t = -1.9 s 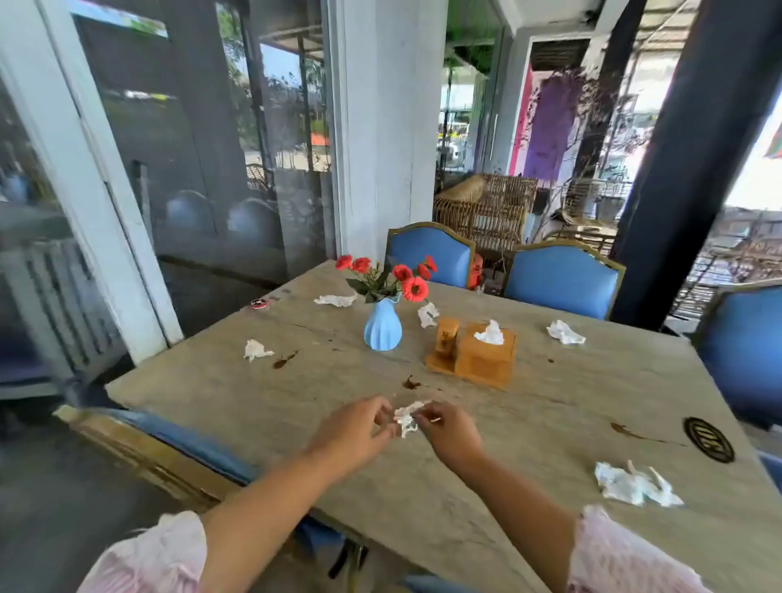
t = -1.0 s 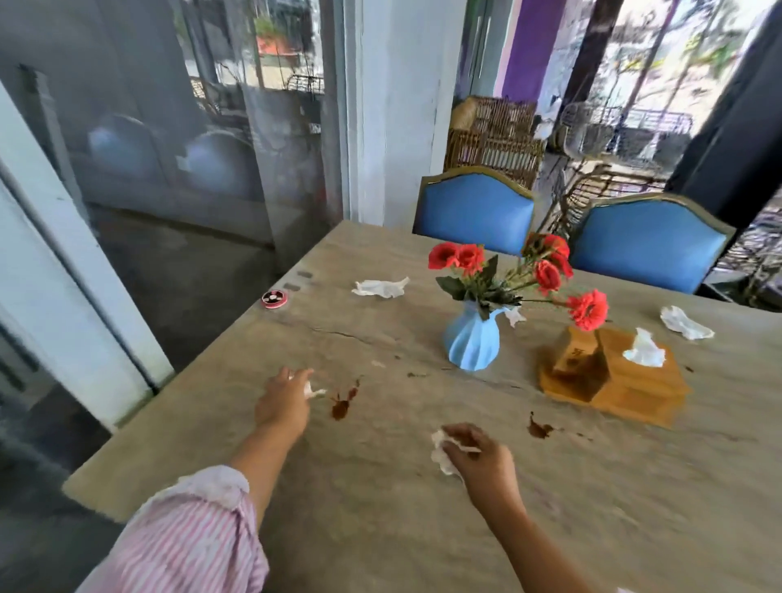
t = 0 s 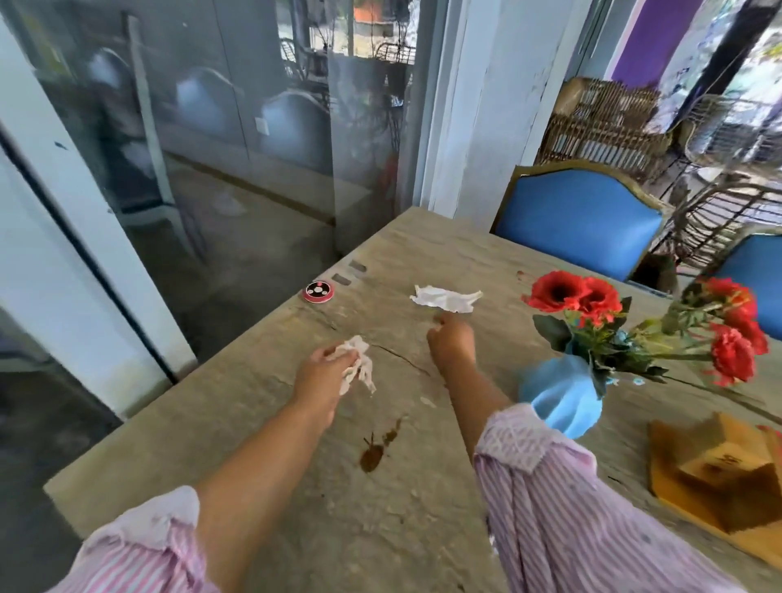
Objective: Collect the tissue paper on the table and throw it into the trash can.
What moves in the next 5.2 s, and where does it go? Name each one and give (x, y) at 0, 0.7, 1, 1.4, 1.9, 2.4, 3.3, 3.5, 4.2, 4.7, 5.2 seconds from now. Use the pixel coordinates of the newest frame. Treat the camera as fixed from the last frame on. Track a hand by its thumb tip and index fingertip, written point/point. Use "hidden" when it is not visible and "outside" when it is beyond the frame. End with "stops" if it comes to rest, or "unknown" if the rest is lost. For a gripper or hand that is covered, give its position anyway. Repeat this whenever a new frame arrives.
crumpled white tissue: (356, 364) (357, 367) (393, 448) hidden hidden hidden hidden hidden hidden hidden hidden
crumpled white tissue: (446, 298) (421, 309) (431, 392) (480, 571) outside hidden hidden outside outside hidden hidden
left hand: (355, 357)/(353, 351) (353, 351)/(354, 352) (389, 419)/(406, 417) (492, 574)/outside outside unknown
right hand: (440, 334)/(436, 320) (417, 315)/(427, 332) (409, 409)/(424, 435) outside/(508, 564) outside unknown

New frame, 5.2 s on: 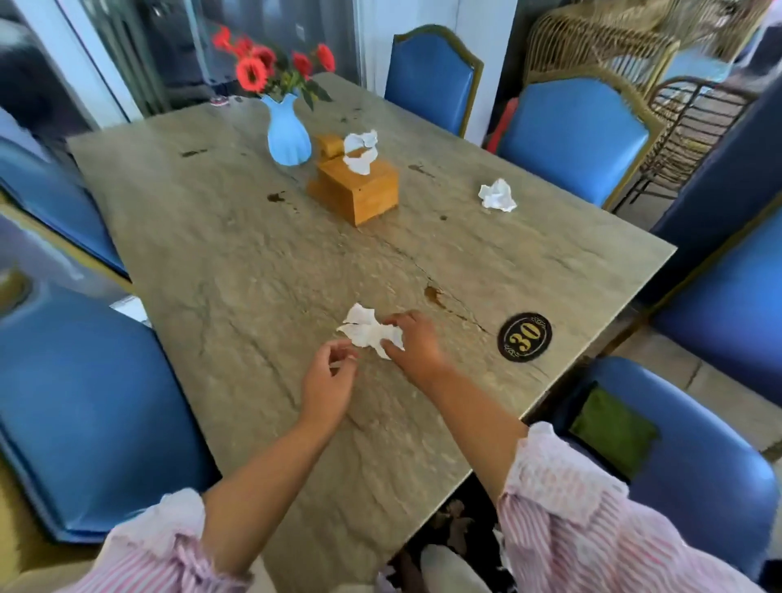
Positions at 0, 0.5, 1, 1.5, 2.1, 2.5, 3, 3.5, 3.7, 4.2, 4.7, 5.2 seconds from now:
crumpled white tissue: (370, 330) (412, 289) (511, 214) (491, 220) (465, 228) hidden hidden hidden hidden hidden hidden hidden
crumpled white tissue: (497, 196) (497, 196) (497, 196) (473, 190) (452, 202) (413, 219) (305, 214) (292, 200) (293, 200) (294, 198) (328, 207) (408, 281)
crumpled white tissue: (360, 141) (360, 141) (360, 141) (360, 141) (360, 141) (360, 141) (360, 141) (360, 141) (351, 140) (369, 147) (406, 179) (409, 271)
left hand: (348, 357)/(351, 343) (364, 314)/(368, 301) (476, 246)/(461, 231) (475, 237)/(451, 226) (441, 199)/(460, 206) (409, 218)/(409, 220) (299, 211)/(291, 223) (286, 199)/(277, 209) (286, 200)/(276, 209) (287, 197)/(279, 203) (321, 210)/(308, 207) (398, 284)/(401, 274)
right hand: (382, 342)/(382, 322) (421, 290)/(416, 285) (519, 204)/(518, 202) (489, 201)/(481, 197) (456, 204)/(463, 197) (439, 210)/(428, 209) (399, 160)/(394, 160) (357, 155)/(354, 138) (352, 153)/(348, 132) (376, 146)/(373, 148) (414, 179)/(407, 174) (411, 283)/(413, 271)

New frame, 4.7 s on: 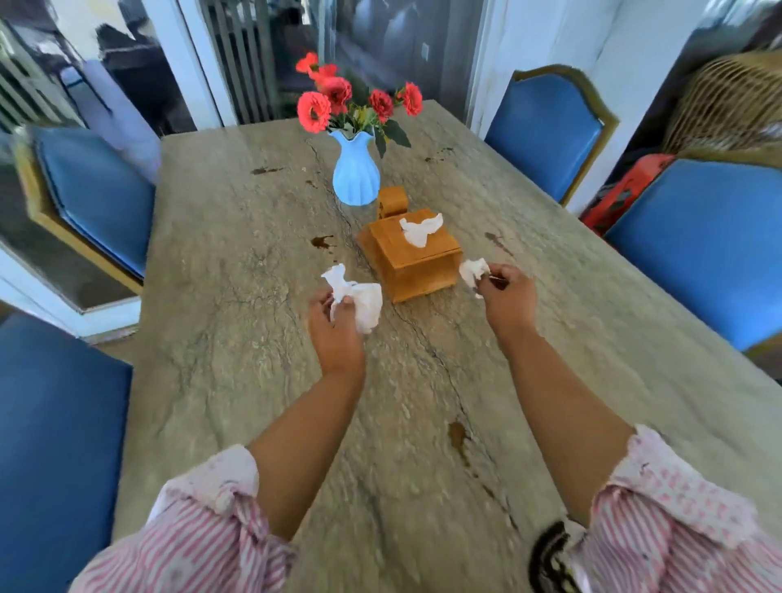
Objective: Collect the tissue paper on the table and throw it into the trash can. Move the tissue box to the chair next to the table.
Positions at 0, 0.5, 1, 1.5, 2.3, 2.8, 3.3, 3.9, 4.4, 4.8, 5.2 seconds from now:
crumpled white tissue: (356, 298) (410, 478) outside outside outside outside stops
crumpled white tissue: (473, 273) (423, 447) outside hidden hidden hidden hidden hidden hidden hidden hidden
left hand: (346, 299)/(335, 289) (401, 464)/(412, 445) outside outside outside outside (48, 409)/(97, 379) (104, 243)/(136, 240) (235, 214)/(253, 212) (340, 208)/(354, 218) (365, 212)/(372, 224)
right hand: (483, 277)/(476, 268) (415, 484)/(422, 471) outside outside outside outside (145, 416)/(183, 390) (176, 249)/(198, 244) (301, 256)/(322, 259) (416, 260)/(433, 279) (416, 252)/(429, 267)

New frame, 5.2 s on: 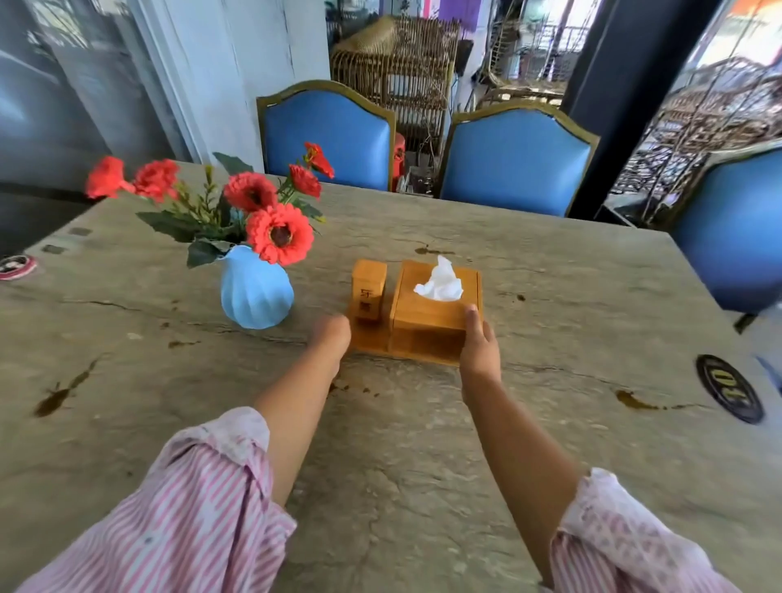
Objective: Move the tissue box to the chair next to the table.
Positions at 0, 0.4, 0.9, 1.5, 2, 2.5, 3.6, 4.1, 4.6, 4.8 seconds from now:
wooden tissue box: (423, 314) (422, 303) (437, 322) (680, 415) outside outside (759, 346) (736, 355) stops
left hand: (334, 315)/(333, 323) (335, 315)/(333, 322) (335, 292)/(324, 325) (629, 340)/(532, 354) outside outside (760, 309)/(728, 314) (741, 326)/(715, 328) (746, 327)/(723, 330) (748, 327)/(720, 327)
right hand: (475, 304)/(468, 309) (472, 285)/(463, 294) (495, 312)/(491, 317) outside outside outside outside outside/(777, 350) outside outside

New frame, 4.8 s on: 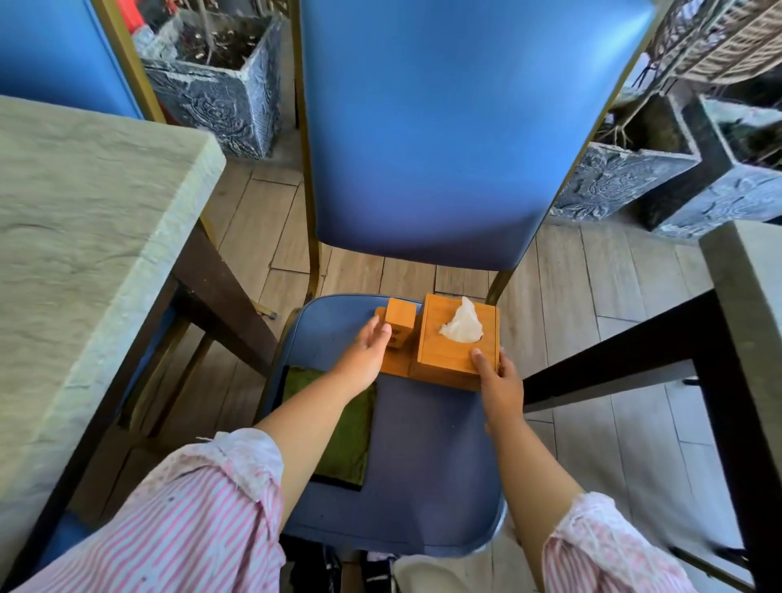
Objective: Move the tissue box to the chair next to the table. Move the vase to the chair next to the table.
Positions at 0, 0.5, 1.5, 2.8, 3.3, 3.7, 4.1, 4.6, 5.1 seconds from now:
wooden tissue box: (447, 342) (411, 360) stops
left hand: (389, 320)/(379, 310) (238, 413)/(253, 377) unknown
right hand: (478, 349)/(498, 344) (316, 371)/(320, 351) unknown

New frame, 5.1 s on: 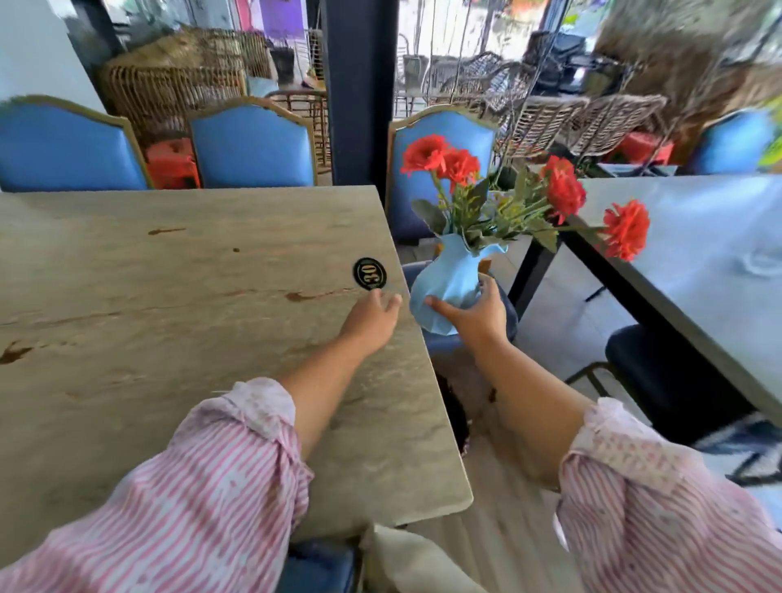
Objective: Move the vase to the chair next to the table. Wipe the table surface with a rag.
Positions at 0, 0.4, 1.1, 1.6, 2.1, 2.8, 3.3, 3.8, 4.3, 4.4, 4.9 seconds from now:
blue vase with red flowers: (447, 287) (494, 271) (485, 280) (474, 285) stops
green rag: (429, 300) (429, 300) (429, 300) (429, 300) (429, 300) (437, 291) (453, 250) (370, 363) (364, 368) (357, 360) (297, 298)
left hand: (397, 296)/(383, 296) (458, 285)/(443, 278) (457, 300)/(442, 296) (447, 327)/(428, 321) (438, 321)/(421, 318) (424, 306)/(413, 310) (449, 280)/(430, 274) (355, 377)/(327, 372) (317, 410)/(286, 406) (308, 402)/(279, 396) (283, 374)/(243, 370)
right hand: (427, 297)/(472, 277) (480, 276)/(513, 264) (479, 285)/(498, 276) (468, 290)/(484, 280) (472, 302)/(488, 299) (439, 286)/(446, 288) (456, 226)/(464, 224) (376, 315)/(375, 304) (355, 412)/(330, 376) (349, 404)/(328, 361) (276, 317)/(273, 289)

